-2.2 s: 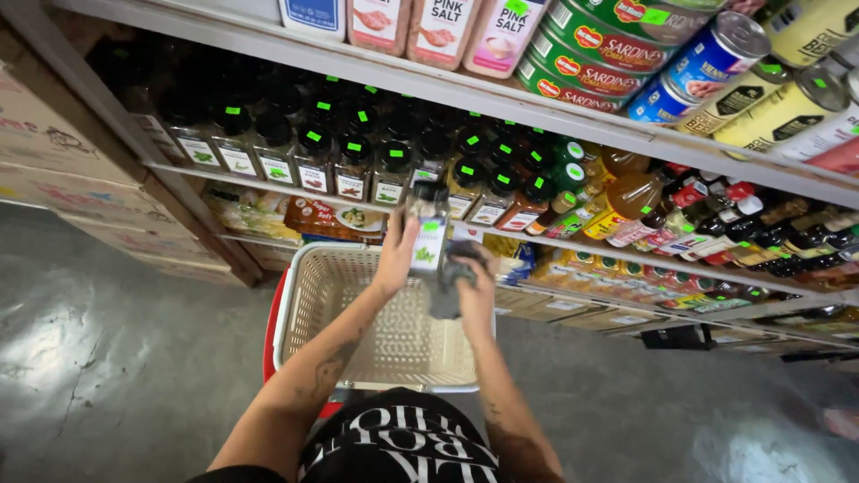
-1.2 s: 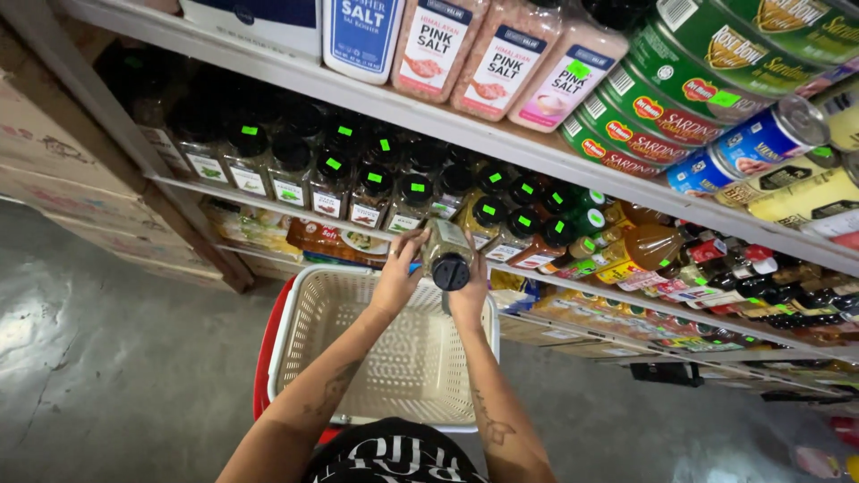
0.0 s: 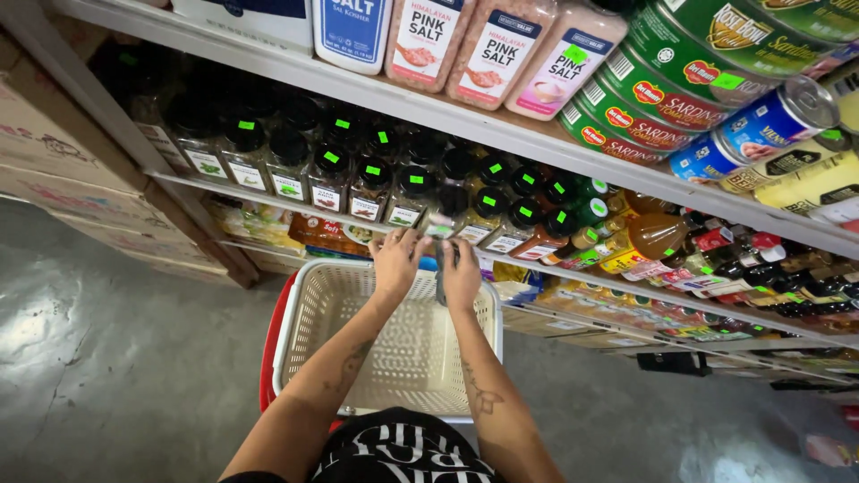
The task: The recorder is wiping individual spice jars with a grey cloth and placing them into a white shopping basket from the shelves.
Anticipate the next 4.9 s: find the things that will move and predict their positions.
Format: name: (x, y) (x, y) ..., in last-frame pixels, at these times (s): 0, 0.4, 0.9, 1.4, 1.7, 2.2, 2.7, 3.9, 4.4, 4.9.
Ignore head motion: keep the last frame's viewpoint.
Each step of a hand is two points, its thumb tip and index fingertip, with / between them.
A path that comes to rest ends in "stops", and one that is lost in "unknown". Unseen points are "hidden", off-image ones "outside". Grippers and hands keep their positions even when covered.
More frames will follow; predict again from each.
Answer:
grey cloth: (440, 284) (440, 279) (437, 285) (436, 287) (436, 286) (478, 267) hidden (451, 369) (417, 374) (391, 379)
yellow lemon pepper jar: (481, 217) (481, 217) (481, 217) (481, 217) (481, 217) (481, 217) (495, 207) (442, 325) (387, 355) (333, 346)
left hand: (427, 240)/(418, 234) (426, 246)/(425, 227) (427, 246)/(425, 225) (426, 247)/(425, 224) (427, 248)/(425, 224) (462, 251)/(466, 215) (470, 249)/(473, 204) (428, 347)/(428, 332) (394, 375)/(391, 371) (397, 371)/(397, 349)
right hand: (446, 241)/(453, 238) (439, 249)/(454, 232) (435, 250)/(457, 225) (433, 250)/(456, 224) (433, 249)/(456, 223) (484, 227)/(509, 201) (488, 219)/(507, 190) (433, 337)/(445, 310) (392, 377)/(392, 345) (383, 373)/(387, 368)

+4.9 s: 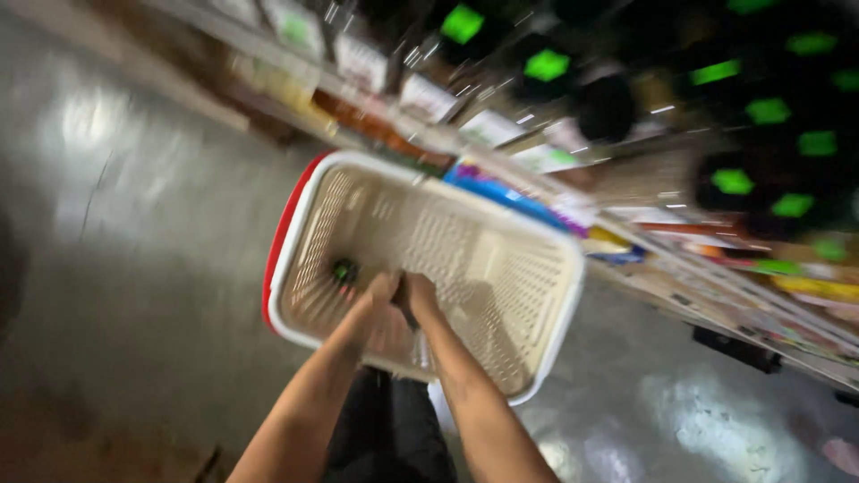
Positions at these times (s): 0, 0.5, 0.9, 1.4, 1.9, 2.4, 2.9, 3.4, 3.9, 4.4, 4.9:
grey cloth: (403, 298) (568, 173) (544, 160) (568, 168) (493, 218) (449, 247) (420, 267) (587, 115) (584, 91) (611, 178) (656, 320)
yellow lemon pepper jar: (631, 47) (631, 47) (608, 49) (607, 70) (501, 250) (415, 258) (389, 259) stops
yellow lemon pepper jar: hidden hidden hidden hidden hidden hidden hidden outside outside outside (523, 246)
left hand: (410, 293)/(415, 269) (543, 126)/(554, 110) (542, 105)/(587, 102) (569, 118)/(594, 104) (442, 281)/(489, 279) (403, 242)/(415, 246) (400, 238)/(433, 243) (572, 53)/(615, 55) (577, 42)/(610, 41) (631, 82)/(657, 46) (526, 270)/(516, 204)
right hand: (395, 291)/(400, 285) (613, 105)/(630, 57) (564, 99)/(617, 27) (581, 96)/(643, 33) (496, 276)/(532, 244) (415, 253)/(412, 243) (425, 236)/(423, 237) (599, 35)/outside (601, 24)/outside (659, 49)/outside (649, 287)/(696, 232)

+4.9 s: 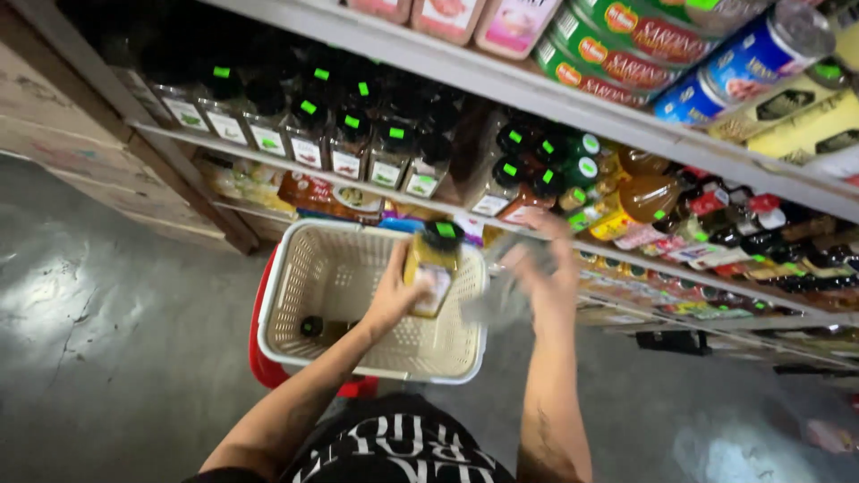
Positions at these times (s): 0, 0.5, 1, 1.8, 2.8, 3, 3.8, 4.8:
grey cloth: (507, 284) (520, 291) (530, 296) (523, 305) (466, 221) (465, 220) (490, 234) (500, 246)
yellow lemon pepper jar: (431, 268) (464, 264) (498, 268) (505, 260) (444, 221) (441, 214) (467, 217) (478, 236)
left hand: (433, 280)/(423, 243) (449, 252)/(459, 238) (465, 240)/(500, 240) (493, 261)/(476, 239) (445, 205)/(444, 188) (432, 192)/(448, 194) (444, 187)/(456, 199) (495, 266)/(480, 202)
right hand: (495, 263)/(512, 226) (518, 234)/(501, 229) (538, 274)/(545, 245) (508, 323)/(548, 282) (485, 204)/(474, 195) (456, 229)/(483, 196) (493, 226)/(517, 191) (494, 199)/(486, 197)

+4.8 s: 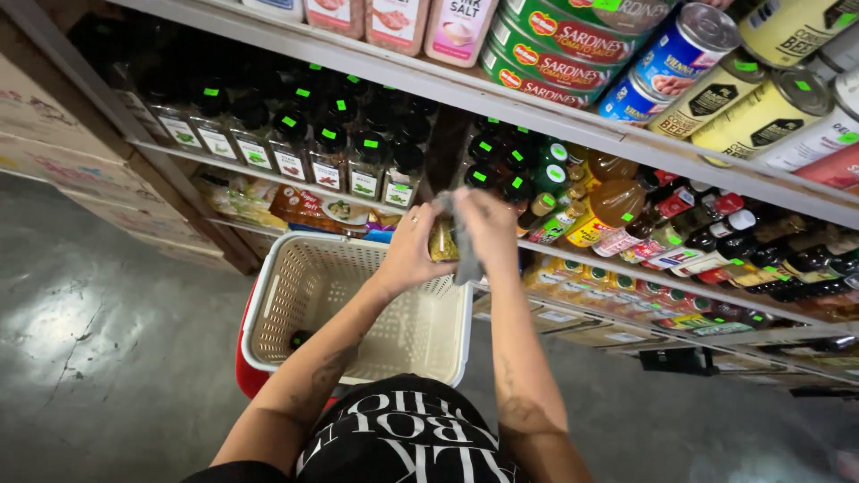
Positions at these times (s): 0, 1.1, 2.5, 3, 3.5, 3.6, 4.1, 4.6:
grey cloth: (463, 244) (428, 251) (449, 266) (444, 249) (446, 282) (453, 269) (438, 229) (450, 264)
yellow lemon pepper jar: (443, 236) (433, 208) (446, 212) (430, 212) (453, 230) (452, 219) (440, 208) (450, 209)
left hand: (461, 265)/(445, 205) (409, 192)/(425, 184) (426, 190)/(426, 170) (411, 187)/(418, 184) (435, 193)/(438, 181) (442, 203)/(430, 183) (427, 198)/(436, 201) (449, 205)/(429, 181)
right hand: (453, 199)/(450, 199) (420, 249)/(453, 212) (474, 234)/(458, 217) (459, 241)/(460, 225) (481, 235)/(456, 220) (479, 234)/(457, 222) (446, 230)/(465, 202) (479, 240)/(474, 223)

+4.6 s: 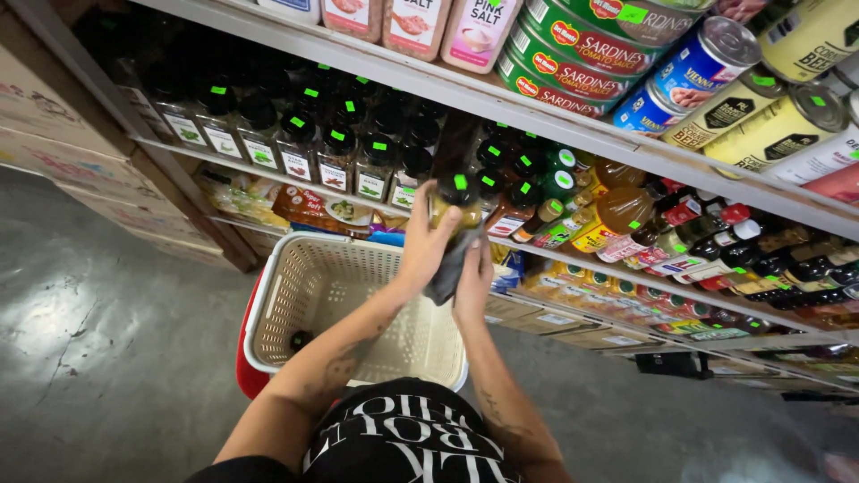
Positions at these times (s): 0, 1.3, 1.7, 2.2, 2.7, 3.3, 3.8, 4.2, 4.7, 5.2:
grey cloth: (452, 266) (457, 301) (442, 277) (443, 257) (448, 244) (438, 278) (440, 283) (438, 285) (401, 313) (368, 328)
yellow lemon pepper jar: hidden hidden hidden hidden hidden hidden hidden hidden (353, 326) (366, 337)
yellow lemon pepper jar: (455, 211) (461, 251) (450, 221) (448, 198) (447, 177) (452, 171) (452, 159) (457, 155) (455, 146) (455, 146)
left hand: (456, 208)/(436, 183) (447, 278)/(449, 225) (435, 247)/(428, 214) (424, 230)/(426, 203) (429, 235)/(423, 201) (443, 223)/(434, 208) (452, 198)/(446, 192) (458, 195)/(449, 190) (395, 277)/(398, 269) (355, 331)/(350, 327)
right hand: (483, 243)/(478, 225) (457, 280)/(474, 257) (448, 255)/(468, 245) (442, 240)/(468, 224) (441, 237)/(463, 225) (434, 239)/(448, 207) (427, 244)/(447, 206) (427, 243)/(446, 209) (396, 300)/(403, 280) (359, 326)/(366, 316)

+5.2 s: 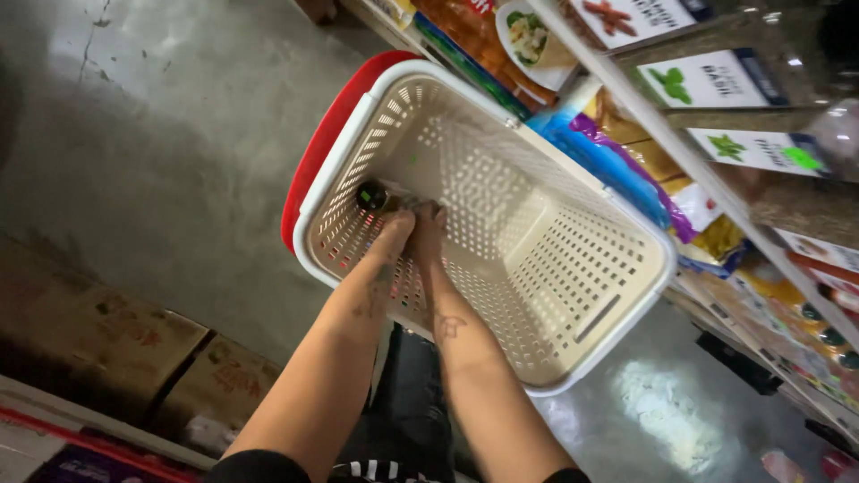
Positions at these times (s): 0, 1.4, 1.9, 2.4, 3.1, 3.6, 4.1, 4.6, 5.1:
grey cloth: (420, 221) (605, 240) (702, 358) (726, 423) (607, 299) (678, 461) (656, 377) (644, 347) (626, 413)
yellow lemon pepper jar: (413, 225) (713, 351) (791, 372) (772, 461) (780, 334) (850, 481) (848, 455) outside (802, 368)
left hand: (402, 205)/(398, 198) (673, 303)/(662, 188) (715, 264)/(704, 164) (734, 348)/(693, 183) (814, 323)/(801, 168) (743, 323)/(738, 198) outside (786, 447)/(807, 247) (642, 186)/(714, 172)
right hand: (410, 215)/(423, 204) (711, 208)/(662, 187) outside outside (722, 294)/(727, 236) (692, 420)/outside (641, 349)/(814, 343) (837, 346)/(836, 262) (728, 455)/(776, 339)

